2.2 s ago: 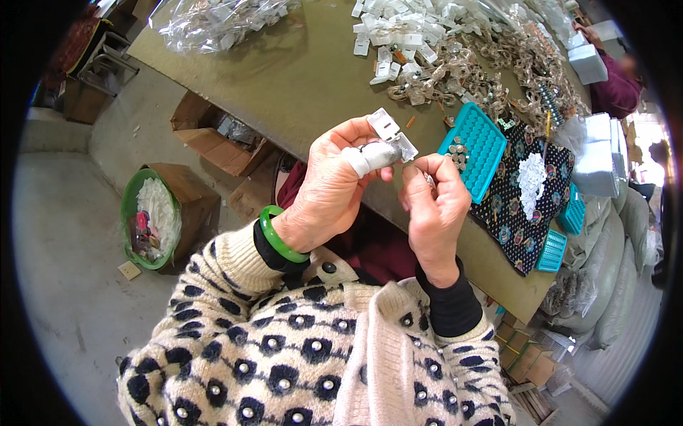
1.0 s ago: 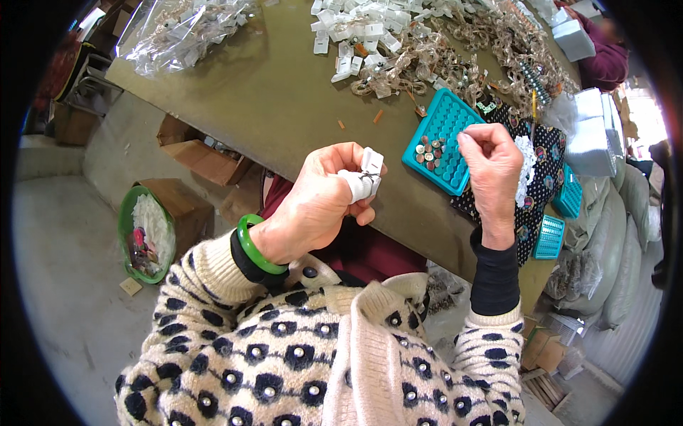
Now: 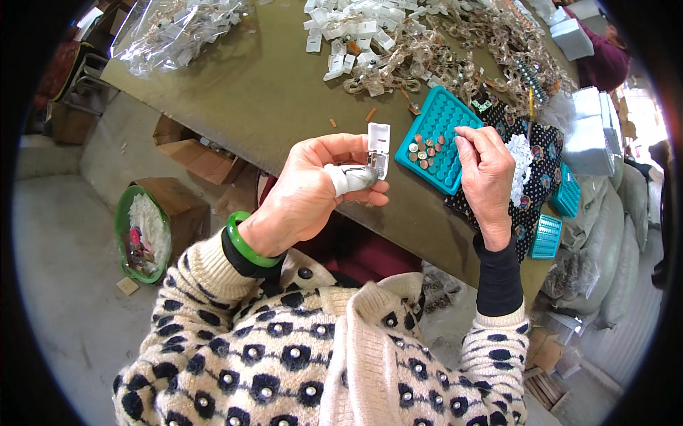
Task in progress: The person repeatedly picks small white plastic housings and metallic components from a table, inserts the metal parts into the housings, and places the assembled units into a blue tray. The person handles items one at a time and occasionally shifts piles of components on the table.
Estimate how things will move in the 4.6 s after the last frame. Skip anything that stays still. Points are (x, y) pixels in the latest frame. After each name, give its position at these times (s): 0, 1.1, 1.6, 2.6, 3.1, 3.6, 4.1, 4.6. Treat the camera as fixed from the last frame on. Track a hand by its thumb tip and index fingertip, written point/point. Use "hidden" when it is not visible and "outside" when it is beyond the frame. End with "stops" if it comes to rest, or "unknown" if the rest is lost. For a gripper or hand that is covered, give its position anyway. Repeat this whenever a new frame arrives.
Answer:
white plastic hinged housing with wire: (378, 151) (394, 149) (398, 154) (403, 157) (384, 161) (396, 149) (393, 157) (407, 170)
silver button battery: (457, 135) (402, 150) (402, 161) (402, 165) hidden hidden hidden hidden
silver button battery: hidden hidden hidden hidden (432, 152) (420, 156) (396, 170) hidden
left hand: (370, 168)/(381, 144) (387, 169)/(389, 147) (388, 173)/(392, 151) (395, 174)/(399, 156) (382, 165)/(380, 160) (376, 160)/(394, 144) (372, 172)/(387, 154) (384, 192)/(392, 174)
right hand: (458, 141)/(458, 133) (410, 162)/(403, 145) (407, 176)/(407, 160) (408, 171)/(409, 160) (438, 151)/(440, 135) (429, 163)/(431, 154) (401, 171)/(405, 163) (410, 177)/(413, 152)

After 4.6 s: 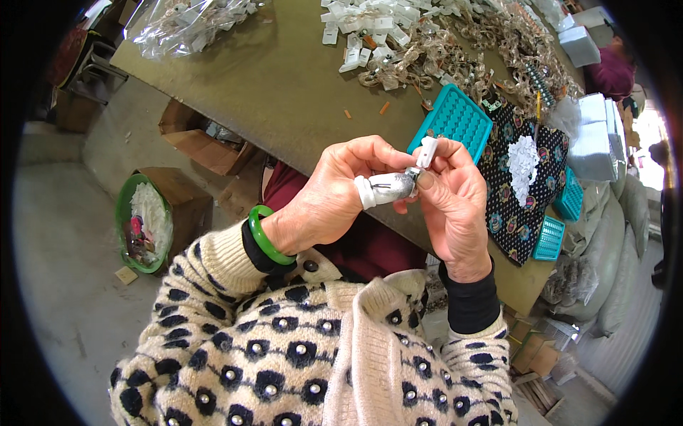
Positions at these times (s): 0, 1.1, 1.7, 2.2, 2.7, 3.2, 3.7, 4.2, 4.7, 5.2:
white plastic hinged housing with wire: (422, 162) (396, 162) (387, 178) (386, 174) (394, 176) (401, 190) (397, 175) (387, 166) (391, 171) (374, 144)
small white plastic tab: hidden hidden hidden hidden (503, 164) (489, 169) (454, 161) (401, 167) (400, 170) hidden
left hand: (399, 182)/(406, 165) (371, 159)/(382, 148) (375, 163)/(380, 166) (359, 166)/(380, 153) (380, 170)/(393, 154) (384, 185)/(395, 170) (383, 172)/(398, 154) (363, 155)/(390, 144) (377, 165)/(390, 156) (354, 131)/(375, 120)
right hand: (424, 169)/(427, 145) (391, 178)/(398, 153) (382, 181)/(395, 159) (517, 148)/(518, 134) (509, 168)/(509, 161) (497, 160)/(498, 162) (458, 161)/(458, 156) (409, 164)/(408, 156) (407, 174)/(412, 170) (428, 83)/(428, 83)

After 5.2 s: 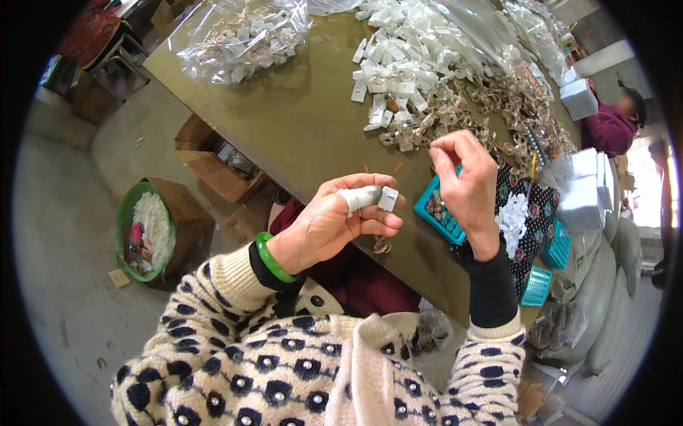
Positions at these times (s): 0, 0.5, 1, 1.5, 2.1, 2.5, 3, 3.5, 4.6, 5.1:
white plastic hinged housing with wire: (387, 199) (380, 193) (382, 193) (383, 193) (349, 167) (346, 178) (359, 226) (353, 232) (353, 164) hidden
white plastic hinged housing: (374, 127) (374, 127) (374, 127) (374, 127) (374, 127) (374, 127) (374, 127) (374, 127) (386, 176) (391, 185)
small LED module with coiled copper wire: hidden (398, 104) (452, 96) (478, 93) (403, 158) (392, 181) (392, 208) (381, 219) (406, 195) (418, 202)
left hand: (372, 186)/(390, 178) (376, 187)/(388, 180) (380, 186)/(390, 179) (380, 187)/(390, 177) (379, 172)/(383, 152) (372, 178)/(377, 172) (368, 198)/(381, 200) (354, 198)/(372, 215) (371, 179)/(382, 160) (382, 193)/(396, 170)
right hand: (439, 149)/(440, 149) (400, 103)/(405, 100) (453, 88)/(453, 83) (491, 89)/(485, 89) (404, 169)/(405, 144) (396, 194)/(399, 183) (395, 216)/(400, 214) (391, 228)/(390, 219) (411, 203)/(415, 197) (424, 215)/(425, 206)

